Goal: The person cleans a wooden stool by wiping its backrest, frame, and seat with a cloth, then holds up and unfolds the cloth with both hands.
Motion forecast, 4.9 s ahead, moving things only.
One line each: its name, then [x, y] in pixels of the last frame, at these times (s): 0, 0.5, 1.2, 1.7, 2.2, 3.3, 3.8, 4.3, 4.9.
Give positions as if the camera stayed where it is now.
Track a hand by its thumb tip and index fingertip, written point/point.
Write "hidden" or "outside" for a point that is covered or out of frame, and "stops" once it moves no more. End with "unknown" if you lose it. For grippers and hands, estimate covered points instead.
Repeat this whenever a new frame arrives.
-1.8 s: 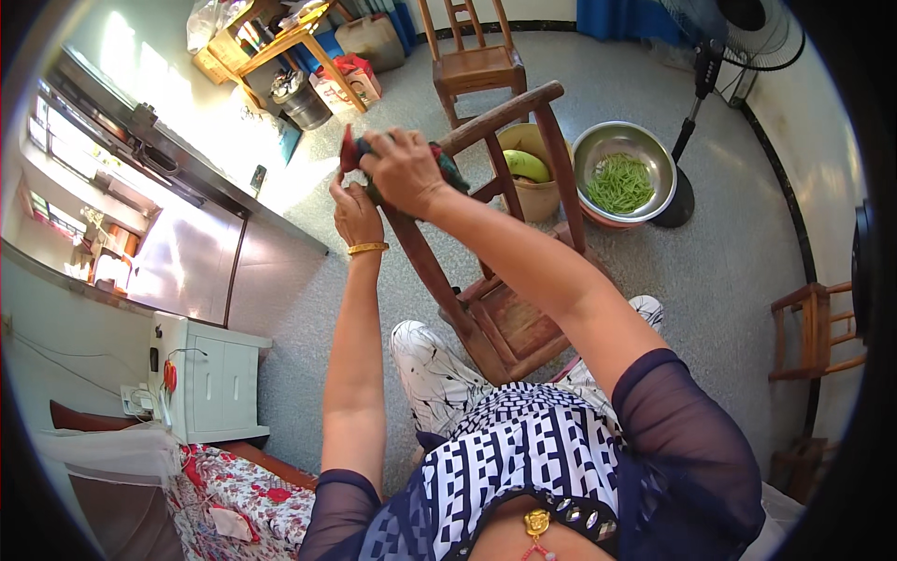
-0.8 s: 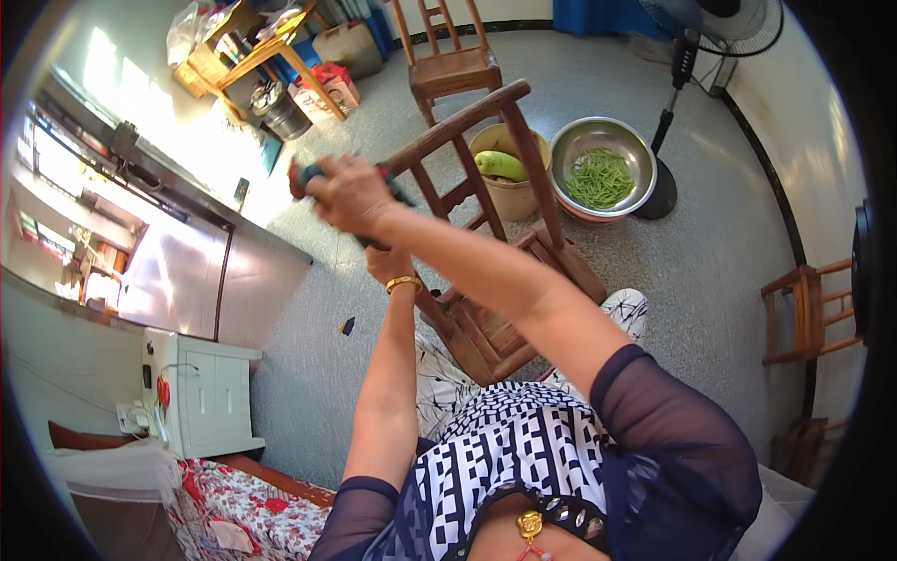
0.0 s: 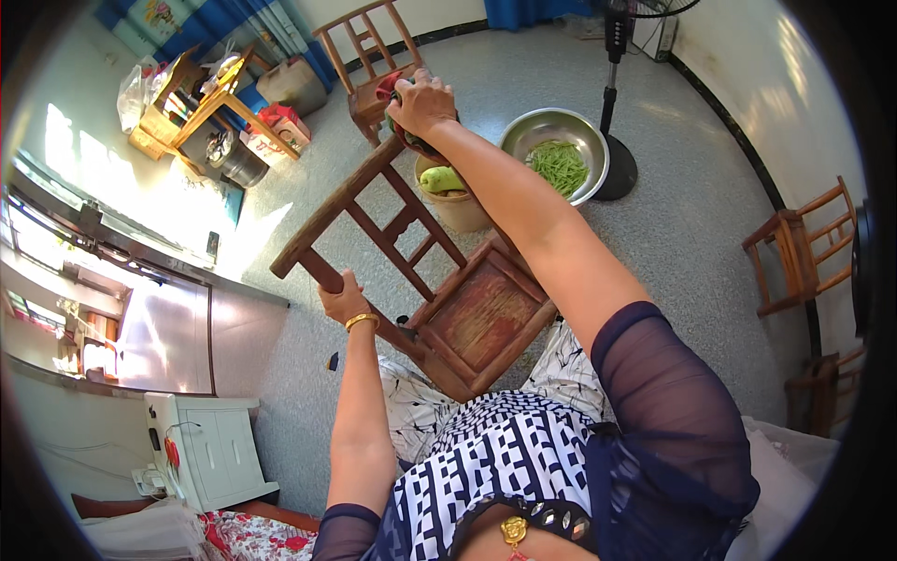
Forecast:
dark green and red cloth: [401, 105] [295, 238] [400, 110] [456, 137] [489, 192] [459, 159] [504, 225] [520, 284] [528, 269]
right hand: [394, 103]/[403, 90] [265, 250]/[267, 242] [397, 116]/[401, 106] [471, 103]/[473, 109] [489, 191]/[498, 181] [445, 173]/[464, 143] [495, 233]/[509, 211] [523, 291]/[523, 283] [520, 263]/[524, 242]

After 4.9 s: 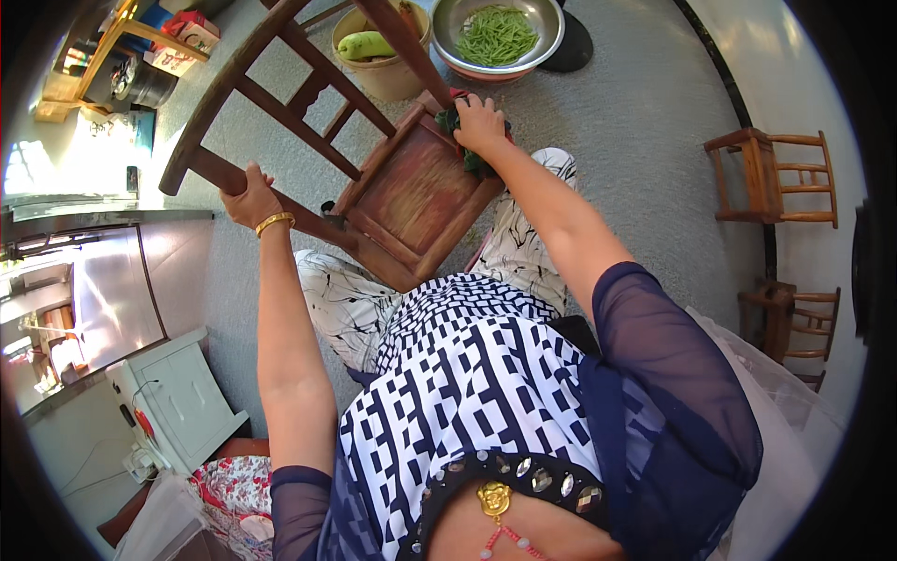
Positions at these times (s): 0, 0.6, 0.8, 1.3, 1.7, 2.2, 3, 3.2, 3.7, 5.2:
dark green and red cloth: [465, 135] [439, 198] [403, 141] [419, 114] [433, 164] [468, 144] [481, 169] [449, 234] [473, 158] [435, 142]
right hand: [456, 129]/[460, 106] [433, 200]/[434, 181] [401, 147]/[407, 125] [404, 124]/[405, 118] [421, 178]/[418, 168] [460, 137]/[456, 122] [462, 170]/[469, 157] [435, 216]/[445, 206] [468, 130]/[477, 119] [435, 164]/[431, 136]

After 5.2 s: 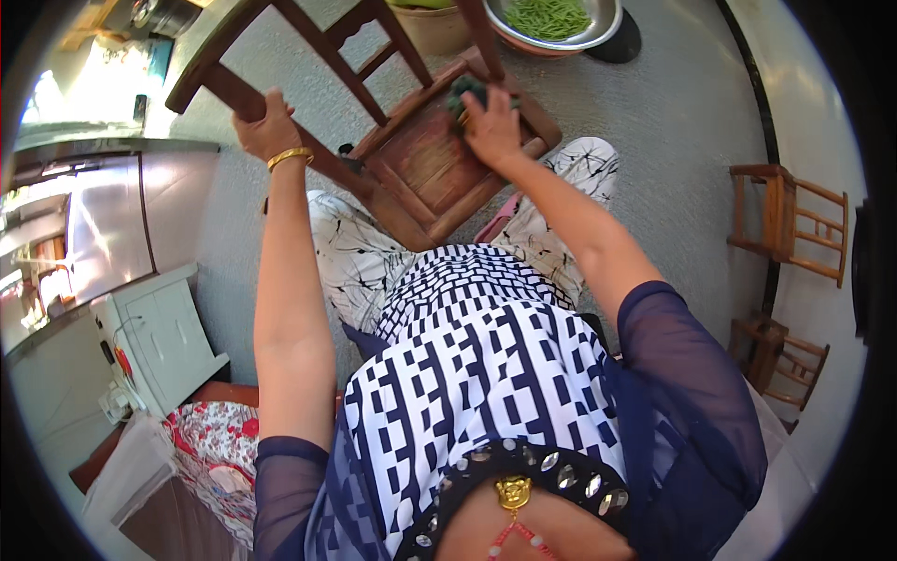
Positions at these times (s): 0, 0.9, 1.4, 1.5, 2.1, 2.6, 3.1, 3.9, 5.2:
worn reddish-brown wooden chair: [397, 105] [390, 108] [389, 108] [390, 109] [390, 108] [390, 106] [392, 107] [398, 121] [356, 99]
dark green and red cloth: [471, 104] [428, 183] [374, 149] [380, 154] [455, 195] [439, 129] [422, 138] [418, 197] [483, 113]
left hand: [273, 87]/[261, 98] [276, 86]/[262, 102] [274, 89]/[259, 101] [274, 89]/[259, 101] [274, 86]/[257, 101] [270, 90]/[258, 103] [271, 88]/[255, 102] [276, 81]/[263, 93] [234, 128]/[219, 146]
right hand: [467, 126]/[468, 97] [434, 201]/[412, 188] [381, 172]/[363, 161] [387, 181]/[370, 168] [445, 186]/[432, 161] [420, 130]/[431, 96] [422, 161]/[413, 140] [420, 231]/[406, 201] [476, 127]/[482, 92]

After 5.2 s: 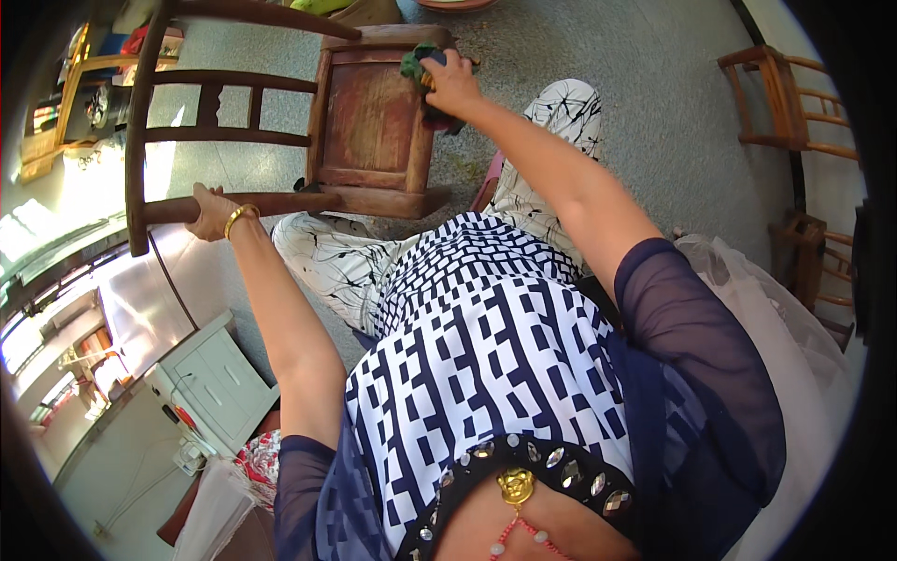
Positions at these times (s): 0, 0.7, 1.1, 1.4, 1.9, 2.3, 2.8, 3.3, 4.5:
worn reddish-brown wooden chair: [301, 115] [300, 110] [298, 107] [296, 112] [294, 121] [295, 129] [301, 132] [288, 129] [298, 114]
dark green and red cloth: [432, 81] [419, 126] [433, 46] [427, 70] [419, 146] [371, 199] [366, 199] [420, 198] [146, 210]
left hand: [201, 184]/[197, 202] [210, 182]/[207, 187] [207, 182]/[205, 190] [206, 183]/[203, 191] [210, 172]/[208, 180] [214, 166]/[214, 178] [217, 163]/[217, 174] [213, 158]/[214, 170] [293, 166]/[273, 172]
right hand: [430, 97]/[422, 61] [424, 129]/[412, 101] [425, 50]/[440, 19] [422, 84]/[436, 47] [420, 162]/[418, 122] [390, 216]/[366, 196] [387, 215]/[358, 207] [448, 205]/[421, 204] [170, 232]/[163, 237]

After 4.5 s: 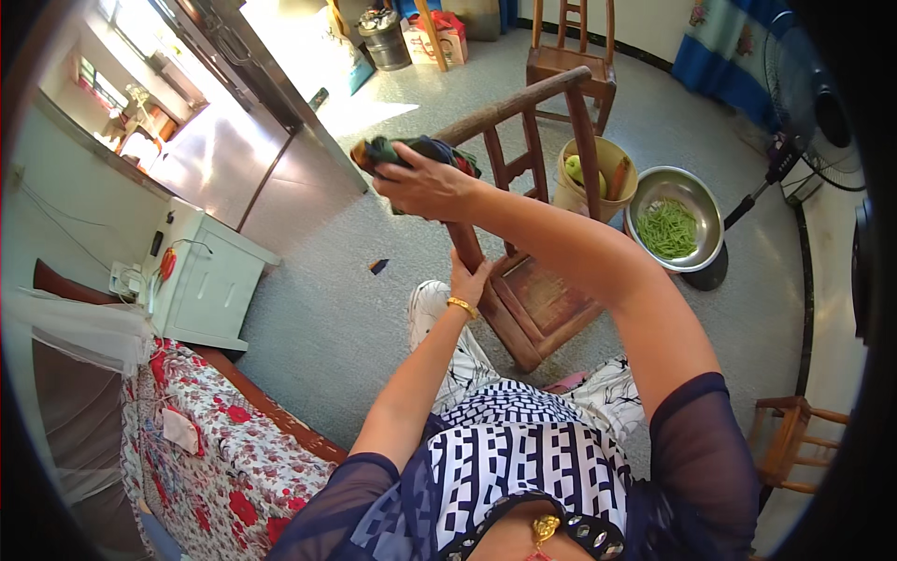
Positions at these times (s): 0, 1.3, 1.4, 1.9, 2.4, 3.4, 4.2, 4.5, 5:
dark green and red cloth: [409, 161] [438, 178] [433, 185] [461, 254] [487, 302] [433, 210] [479, 295] [497, 318] [546, 359]
left hand: [489, 260]/[469, 246] [445, 110]/[433, 128] [450, 112]/[437, 132] [457, 116]/[437, 126] [410, 93]/[423, 110] [423, 99]/[434, 124] [447, 118]/[434, 122] [444, 117]/[433, 120] [463, 119]/[439, 138]
right hand: [404, 197]/[394, 192] [433, 163]/[447, 147] [420, 185]/[442, 154] [458, 266]/[480, 236] [492, 313]/[496, 289] [424, 225]/[422, 211] [469, 307]/[471, 300] [487, 336]/[489, 333] [550, 364]/[546, 350]

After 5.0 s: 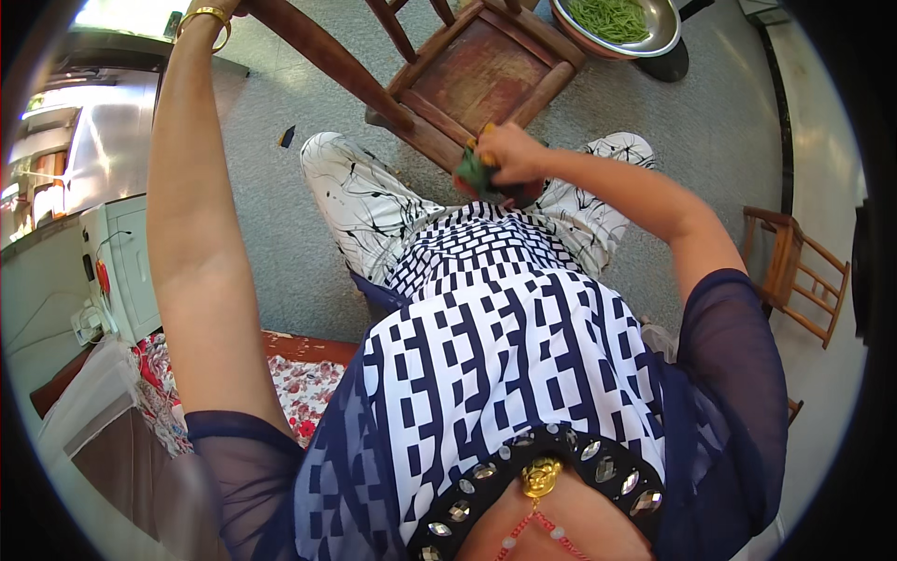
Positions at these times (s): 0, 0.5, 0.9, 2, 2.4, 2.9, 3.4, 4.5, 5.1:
worn reddish-brown wooden chair: [423, 45] [406, 51] [402, 51] [408, 19] [407, 24] [404, 26] [404, 20] [407, 17] [401, 15]
dark green and red cloth: [486, 174] [399, 100] [422, 125] [444, 45] [420, 113] outside outside outside [393, 38]
left hand: outside outside/[220, 6] outside/[206, 1] outside outside outside stops
right hand: [494, 178]/[483, 162] [401, 115]/[389, 88] [425, 135]/[414, 116] [442, 52]/[446, 30] [422, 121]/[416, 103] outside outside outside [389, 29]/outside

